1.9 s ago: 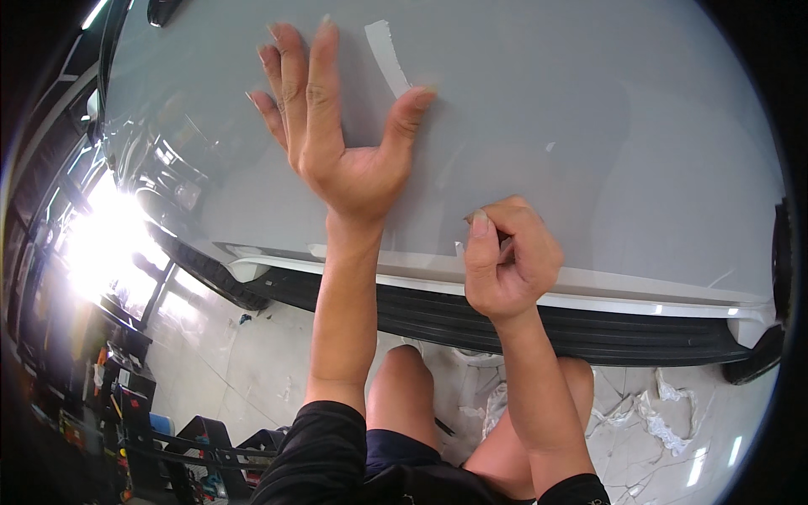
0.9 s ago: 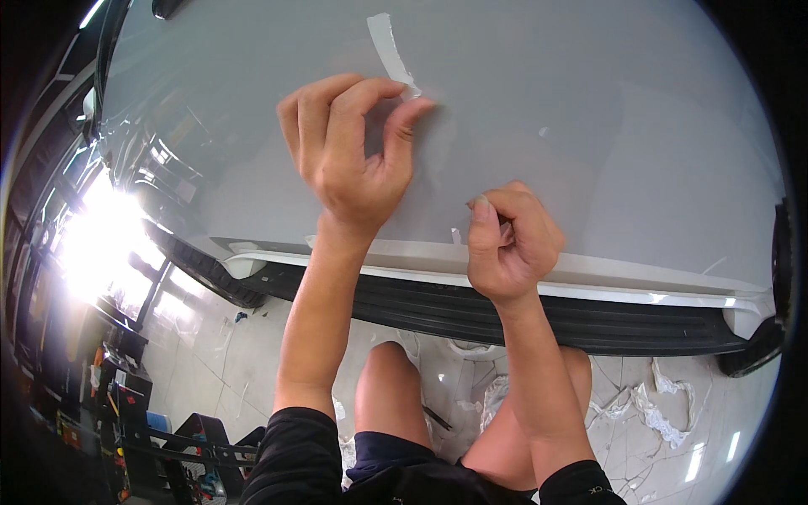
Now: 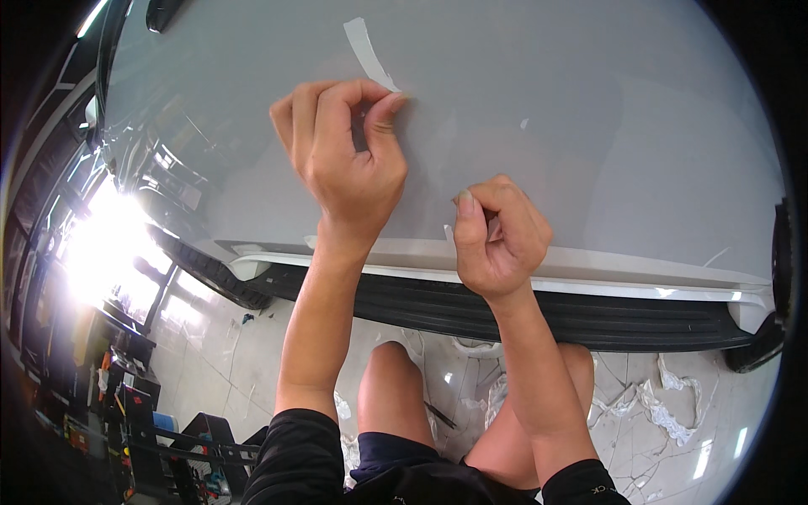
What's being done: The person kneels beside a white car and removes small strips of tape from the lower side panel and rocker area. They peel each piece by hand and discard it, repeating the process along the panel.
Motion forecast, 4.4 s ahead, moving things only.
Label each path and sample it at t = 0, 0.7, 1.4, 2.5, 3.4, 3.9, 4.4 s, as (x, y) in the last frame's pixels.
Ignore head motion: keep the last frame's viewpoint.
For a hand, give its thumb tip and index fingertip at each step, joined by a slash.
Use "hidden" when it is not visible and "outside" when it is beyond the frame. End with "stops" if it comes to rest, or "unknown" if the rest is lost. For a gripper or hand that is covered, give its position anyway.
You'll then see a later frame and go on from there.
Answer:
crumpled tape scraps: (494, 229) (494, 225) hidden hidden hidden (445, 214) (415, 236)
left hand: (391, 93)/(382, 98) (397, 103)/(387, 110) (400, 97)/(383, 105) (403, 111)/(393, 114) (420, 116)/(389, 95) (414, 112)/(396, 100) (430, 243)/(420, 206)
right hand: (463, 195)/(466, 206) (464, 194)/(466, 204) (441, 111)/(432, 101) (433, 120)/(416, 108) (451, 122)/(433, 111) (453, 209)/(445, 208) (442, 233)/(451, 223)

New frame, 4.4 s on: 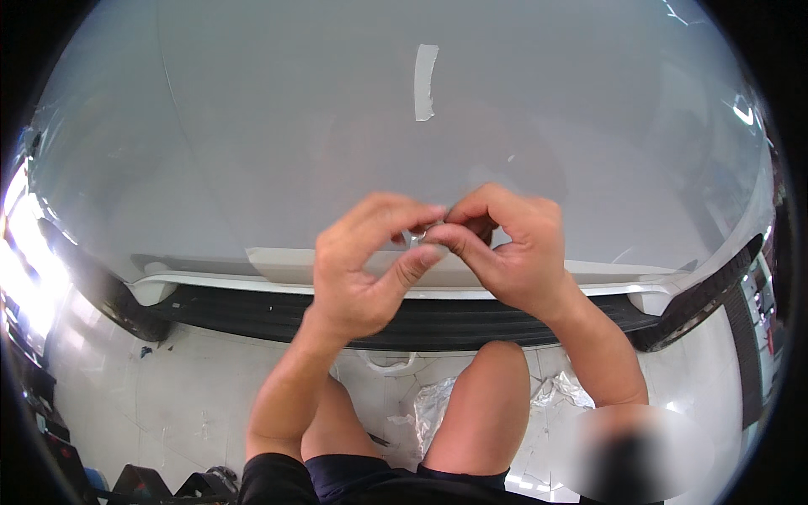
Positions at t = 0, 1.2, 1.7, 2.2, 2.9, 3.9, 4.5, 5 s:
crumpled tape scraps: (418, 236) hidden hidden hidden hidden (382, 348) (353, 272) hidden
left hand: (436, 241)/(431, 208) (407, 397)/(407, 390) (405, 399)/(406, 390) (404, 396)/(402, 386) (410, 391)/(409, 381) (380, 345)/(384, 323) (367, 280)/(365, 254) (437, 120)/(398, 99)
right hand: (438, 234)/(450, 225) (465, 123)/(449, 121) (457, 120)/(473, 99) (430, 105)/(472, 88) (417, 100)/(464, 89) (417, 96)/(458, 88) (437, 74)/(461, 80) (506, 112)/(502, 101)

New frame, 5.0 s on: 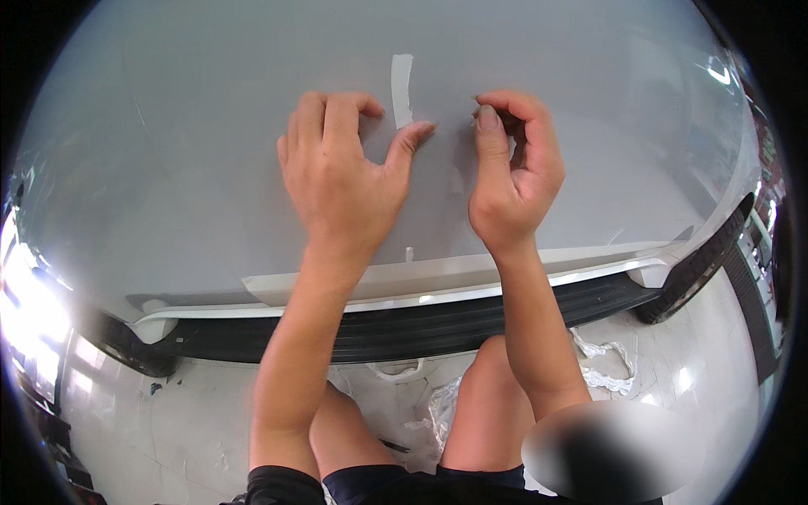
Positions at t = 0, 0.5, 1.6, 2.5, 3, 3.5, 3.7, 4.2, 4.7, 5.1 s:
left hand: (419, 130)/(378, 114) (395, 116)/(378, 110) (382, 145)/(372, 155) (392, 54)/outside (430, 53)/(325, 1) (411, 56)/outside (400, 66)/(347, 1) (360, 90)/(347, 30) (354, 90)/(335, 32) (346, 92)/(341, 34)
right hand: (488, 114)/(483, 104) (487, 128)/(484, 114) (490, 160)/(492, 147) (492, 181)/(486, 166) (487, 182)/(481, 168) (491, 167)/(489, 139) (453, 124)/(471, 60) (387, 155)/(408, 77) (441, 79)/(437, 65) (445, 65)/(438, 54)

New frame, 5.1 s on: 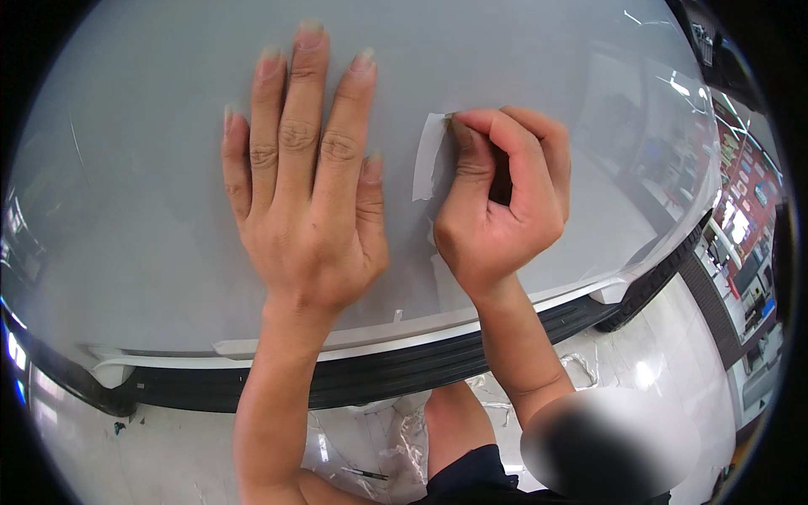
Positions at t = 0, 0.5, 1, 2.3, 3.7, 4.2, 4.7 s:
left hand: (351, 149)/(351, 66) (354, 150)/(353, 68) (355, 151)/(360, 68) (374, 146)/(372, 55) (368, 156)/(373, 70) (336, 149)/(347, 79) (366, 144)/(369, 56)
right hand: (468, 123)/(468, 112) (476, 122)/(472, 114) (477, 122)/(469, 113) (476, 122)/(464, 112) (478, 124)/(461, 110) (478, 123)/(456, 108) (466, 133)/(449, 111)

